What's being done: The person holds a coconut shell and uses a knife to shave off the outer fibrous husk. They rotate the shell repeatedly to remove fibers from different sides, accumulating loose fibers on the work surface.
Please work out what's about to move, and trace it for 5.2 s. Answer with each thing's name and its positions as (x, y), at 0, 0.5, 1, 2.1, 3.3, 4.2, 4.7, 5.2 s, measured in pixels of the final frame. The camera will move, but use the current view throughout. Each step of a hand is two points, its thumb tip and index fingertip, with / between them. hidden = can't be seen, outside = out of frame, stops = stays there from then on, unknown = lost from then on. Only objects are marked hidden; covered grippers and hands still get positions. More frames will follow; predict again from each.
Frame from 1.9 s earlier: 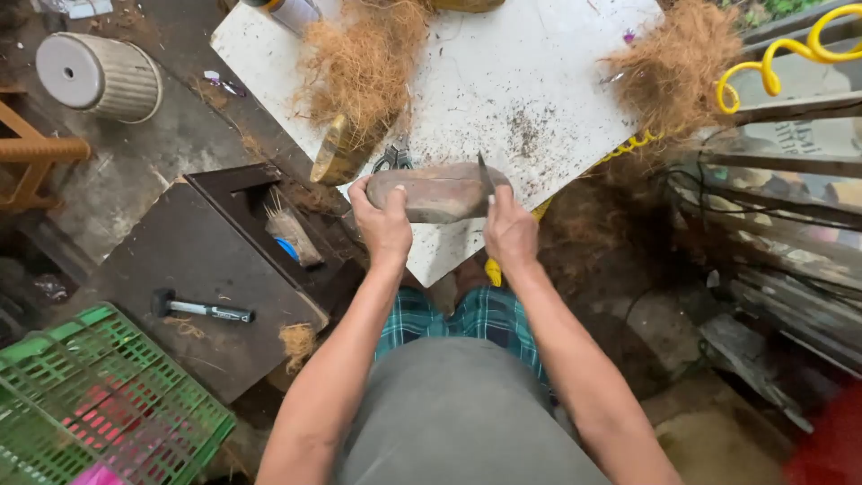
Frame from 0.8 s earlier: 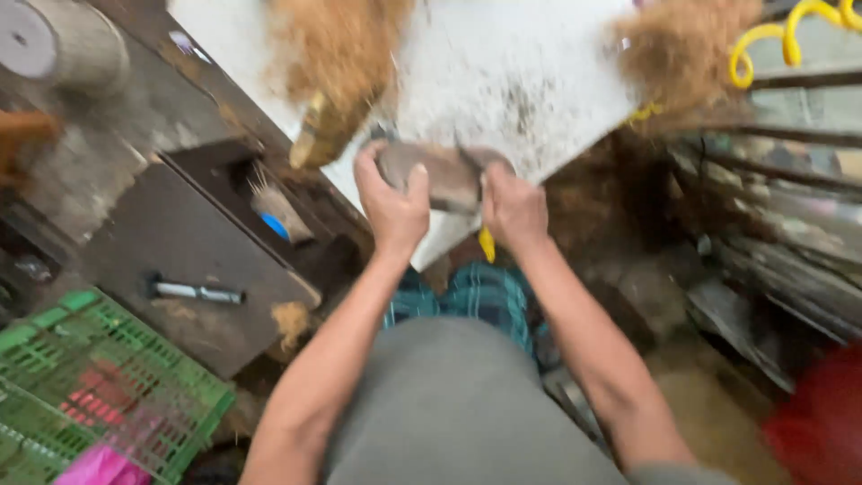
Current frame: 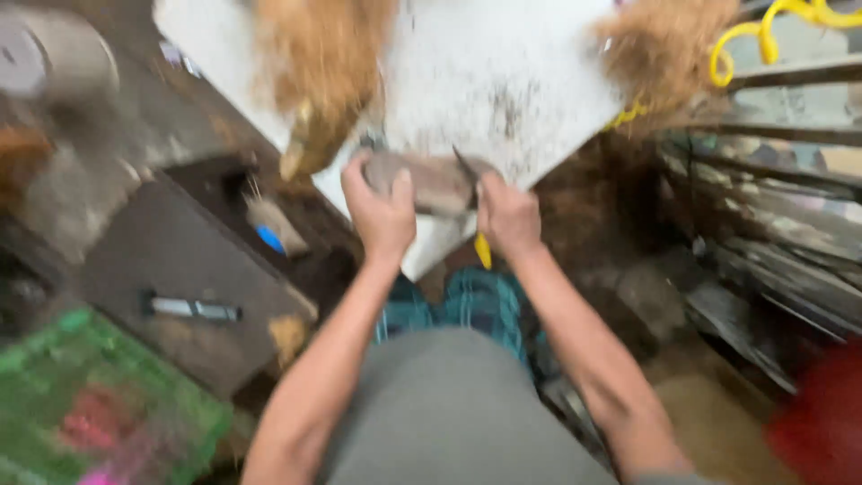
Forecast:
gray-brown wooden shoe last: (431, 182) (433, 187) (436, 192) (451, 203) (440, 198) (436, 209) (449, 209) (447, 214)
knife: (470, 172) (470, 192) (458, 216) (523, 204) (505, 183) (509, 181) (426, 229) (532, 191)
left hand: (405, 175)/(368, 154) (404, 184)/(368, 158) (400, 191)/(368, 164) (419, 246)/(392, 197) (399, 208)/(409, 222) (382, 216)/(401, 233) (419, 236)/(404, 216) (410, 234)/(405, 222)
right hand: (482, 193)/(485, 197) (472, 207)/(474, 206) (464, 234)/(467, 235) (530, 224)/(527, 212) (507, 207)/(509, 213) (512, 206)/(516, 211) (443, 254)/(447, 256) (538, 219)/(541, 226)

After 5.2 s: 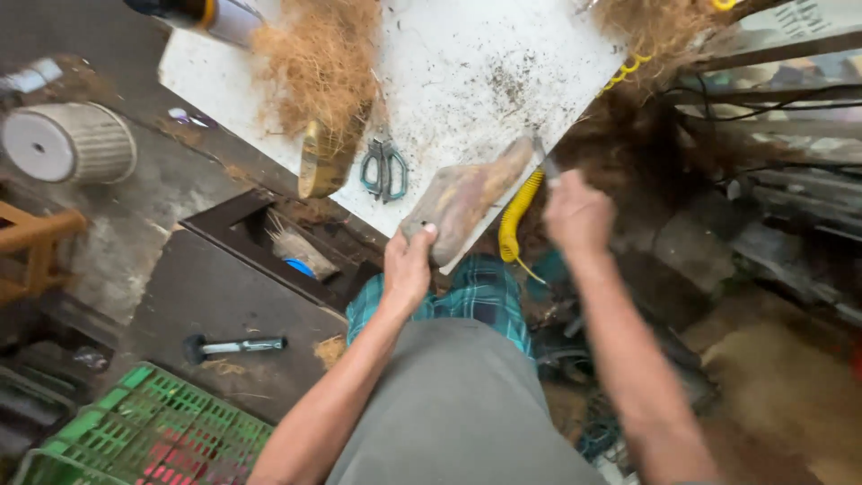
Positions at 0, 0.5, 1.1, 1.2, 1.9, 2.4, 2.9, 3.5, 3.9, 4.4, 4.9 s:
gray-brown wooden shoe last: (466, 199) (475, 206) (470, 202) (462, 194) (474, 187) (449, 157) (487, 178) (544, 206) (605, 207) (564, 227) (494, 217)
knife: (547, 162) (528, 177) (558, 148) (583, 141) (516, 206) (518, 197) (575, 184) (614, 198) (729, 192) (683, 159) (581, 156)
left hand: (433, 225)/(426, 217) (451, 241)/(438, 222) (437, 237)/(429, 215) (429, 233)/(422, 214) (467, 165)/(445, 155) (395, 114)/(407, 104) (434, 100)/(426, 55) (476, 118)/(491, 121) (447, 114)/(417, 105) (506, 246)/(503, 193) (424, 240)/(425, 240)
right hand: (559, 187)/(563, 195) (536, 193)/(543, 200) (565, 163)/(570, 170) (583, 162)/(577, 165) (486, 230)/(494, 194) (500, 221)/(504, 177) (554, 217)/(538, 201) (625, 213)/(573, 215) (686, 233)/(665, 196) (642, 230)/(617, 178) (563, 219)/(535, 158)

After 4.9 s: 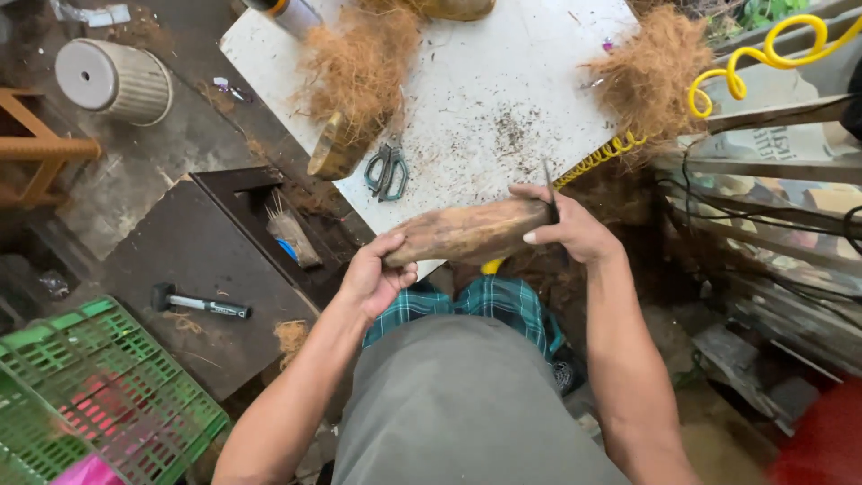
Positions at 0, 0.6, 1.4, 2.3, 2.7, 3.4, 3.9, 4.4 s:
gray-brown wooden shoe last: (469, 230) (424, 208) (436, 204) (451, 211) (442, 210) (440, 191) (438, 191) (450, 186)
knife: (552, 198) (436, 218) (460, 209) (445, 213) (520, 187) (485, 167) (485, 192) (455, 195)
left hand: (404, 233)/(406, 236) (415, 239)/(375, 200) (436, 241)/(408, 194) (442, 258)/(415, 207) (423, 251)/(403, 202) (414, 228)/(398, 196) (405, 233)/(399, 199) (420, 229)/(408, 195)
right hand: (525, 247)/(516, 191) (454, 234)/(449, 225) (467, 222)/(474, 231) (458, 227)/(468, 241) (523, 204)/(529, 208) (491, 187)/(493, 190) (486, 197)/(488, 201) (465, 206)/(467, 214)

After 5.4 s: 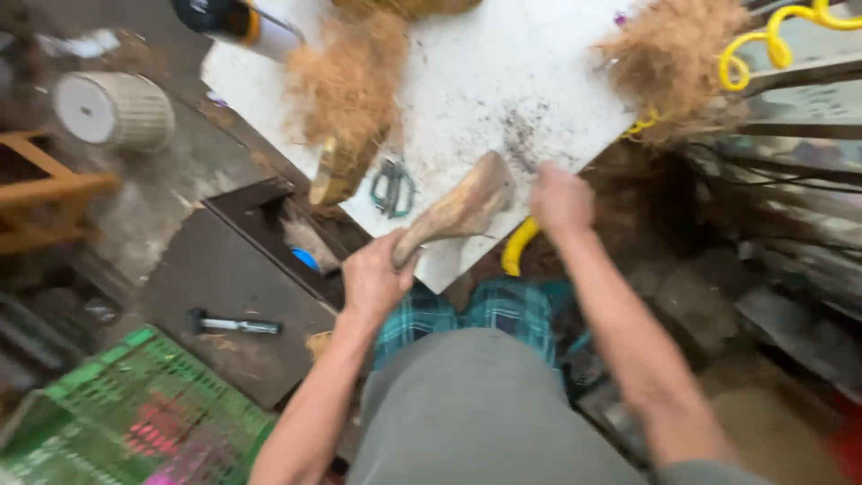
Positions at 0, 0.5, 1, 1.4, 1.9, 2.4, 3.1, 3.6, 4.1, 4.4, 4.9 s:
gray-brown wooden shoe last: (459, 209) (458, 212) (458, 206) (459, 201) (454, 202) (455, 203) (477, 198) (472, 217) (470, 216) (471, 208) (454, 201)
knife: (527, 162) (500, 182) (447, 193) (510, 163) (493, 176) (479, 178) (448, 204) (501, 183) (507, 182) (526, 171) (481, 196)
left hand: (421, 257)/(405, 234) (424, 258)/(413, 235) (428, 253)/(413, 233) (420, 248)/(403, 238) (419, 244)/(401, 235) (422, 242)/(408, 227) (443, 254)/(430, 237) (439, 263)/(432, 243) (432, 262)/(427, 241) (432, 261)/(413, 242) (420, 244)/(398, 236)
right hand: (537, 184)/(542, 184) (494, 198)/(505, 202) (491, 223)/(462, 200) (539, 192)/(516, 161) (518, 201)/(494, 179) (518, 205)/(482, 183) (479, 229)/(442, 206) (524, 205)/(505, 181) (528, 201)/(513, 183) (548, 195)/(533, 177) (505, 222)/(485, 202)

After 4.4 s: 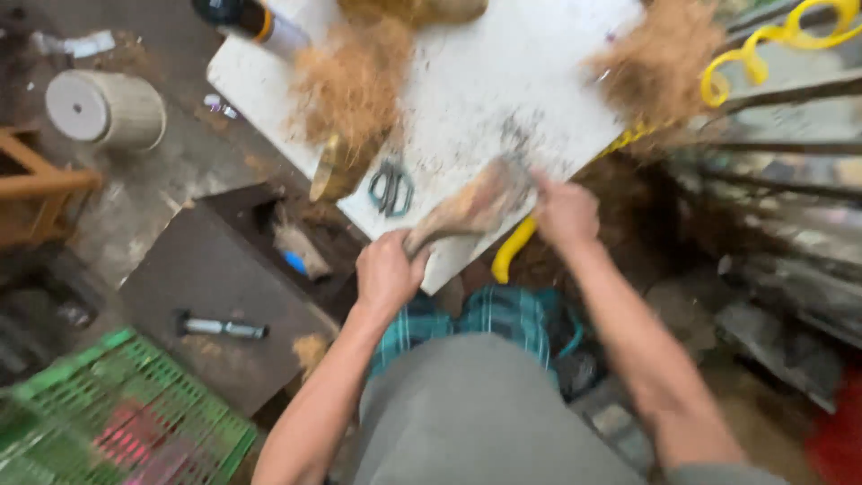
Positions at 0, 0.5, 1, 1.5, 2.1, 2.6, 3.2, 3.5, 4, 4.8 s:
gray-brown wooden shoe last: (470, 205) (453, 197) (474, 203) (485, 202) (463, 205) (478, 209) (486, 199) (487, 195) stops
knife: (523, 172) (480, 194) (530, 174) (499, 196) (565, 173) (532, 217) (522, 171) (520, 169) (530, 171) (531, 167)
left hand: (431, 255)/(412, 237) (420, 238)/(398, 231) (444, 246)/(428, 226) (456, 251)/(440, 230) (415, 243)/(408, 219) (457, 252)/(455, 204) (495, 232)/(471, 187) stops
right hand: (543, 196)/(529, 179) (502, 220)/(484, 200) (545, 202)/(537, 173) (512, 235)/(495, 202) (569, 191)/(570, 175) (512, 196)/(517, 187) (526, 185)/(524, 186) (518, 186)/(518, 192) (525, 187)/(524, 190) (527, 187)/(528, 194)

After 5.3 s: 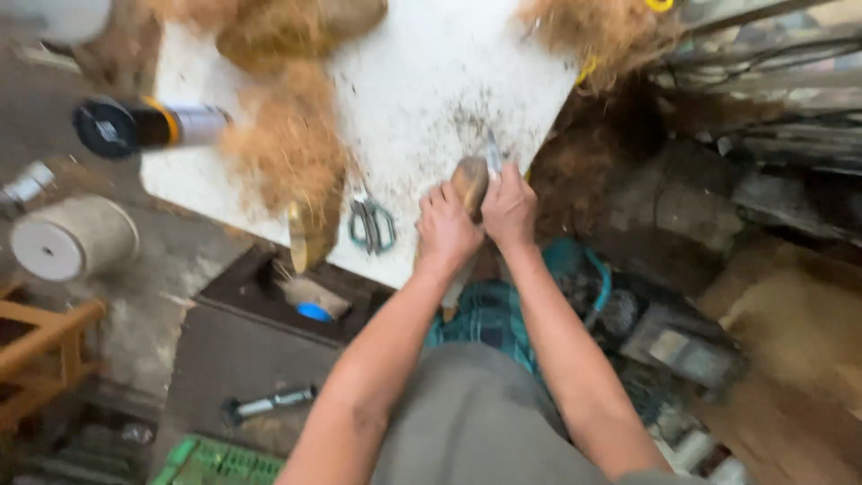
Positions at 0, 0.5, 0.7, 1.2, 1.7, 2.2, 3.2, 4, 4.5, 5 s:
gray-brown wooden shoe last: (466, 191) (468, 192) (470, 192) (473, 188) (474, 196) (473, 193) (473, 230) (478, 281) (439, 277) (430, 299)
knife: (493, 158) (500, 163) (501, 168) (499, 169) (504, 154) (487, 176) (521, 226) (550, 224) (528, 230) (456, 245)
left hand: (482, 225)/(452, 196) (486, 223)/(450, 194) (481, 226)/(451, 198) (484, 221)/(450, 192) (479, 232)/(450, 187) (484, 228)/(452, 188) (492, 263)/(449, 199) (535, 298)/(418, 253) (474, 289)/(406, 271) (457, 310)/(398, 293)
right hand: (497, 180)/(500, 182) (501, 183)/(501, 190) (502, 188)/(501, 196) (498, 190)/(498, 198) (513, 167)/(510, 168) (495, 187)/(494, 195) (511, 209)/(493, 199) (508, 257)/(484, 222) (561, 261)/(492, 210) (478, 259)/(483, 260)

